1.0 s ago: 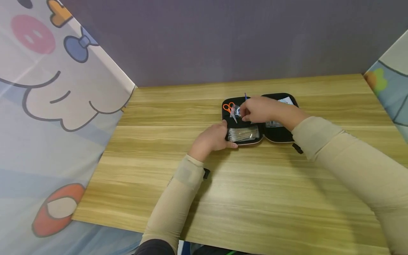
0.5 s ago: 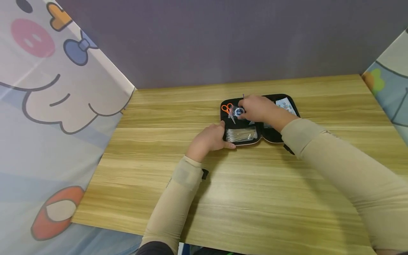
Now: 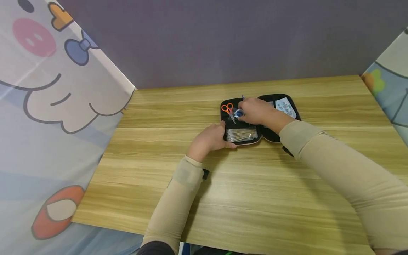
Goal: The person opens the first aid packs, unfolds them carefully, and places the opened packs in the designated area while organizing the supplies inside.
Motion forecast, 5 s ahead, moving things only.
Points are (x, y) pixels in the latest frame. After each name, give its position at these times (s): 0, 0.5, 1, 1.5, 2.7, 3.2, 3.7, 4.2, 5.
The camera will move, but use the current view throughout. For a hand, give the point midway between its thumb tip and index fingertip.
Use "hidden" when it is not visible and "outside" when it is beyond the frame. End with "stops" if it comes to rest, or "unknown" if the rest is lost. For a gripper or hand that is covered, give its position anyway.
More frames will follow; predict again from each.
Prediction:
tape roll in clear wrapper: (238, 113) (239, 115) (252, 110) (294, 117) (290, 129) (288, 132) (280, 134) (276, 133) (276, 133)
right hand: (241, 115) (240, 116) (255, 111) (299, 118) (293, 131) (297, 133) (290, 133) (289, 133) (268, 119)

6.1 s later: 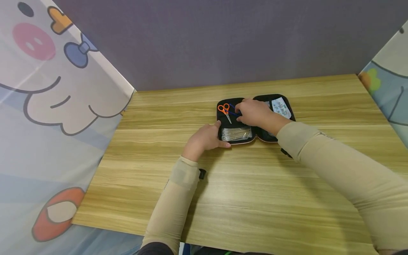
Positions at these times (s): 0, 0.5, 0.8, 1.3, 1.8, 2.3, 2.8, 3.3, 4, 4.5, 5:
blue plastic tweezers: (235, 111) (235, 111) (235, 109) (243, 120) (239, 117) (235, 116) hidden hidden hidden (233, 109) (233, 109)
orange-handled scissors: (225, 111) (225, 111) (225, 111) (225, 111) (225, 111) (225, 111) (225, 111) (225, 111) (225, 112) (230, 109) (231, 120)
right hand: (238, 118) (241, 118) (240, 111) (251, 122) (247, 117) (240, 116) (242, 112) (243, 109) (231, 125) (242, 115) (244, 122)

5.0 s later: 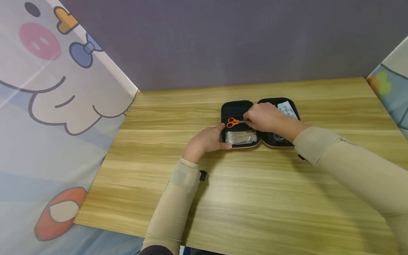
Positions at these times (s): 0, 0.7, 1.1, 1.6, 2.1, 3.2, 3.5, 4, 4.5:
black zippered first aid case: (260, 123) (261, 123) (260, 123) (260, 123) (260, 125) (257, 131) (256, 131) (256, 130) (259, 129)
orange-handled scissors: (235, 123) (233, 116) (230, 114) (229, 113) (232, 116) stops
right hand: (248, 124) (246, 119) (246, 117) (244, 117) (269, 107) (294, 143) (293, 143) (293, 141) (295, 139)

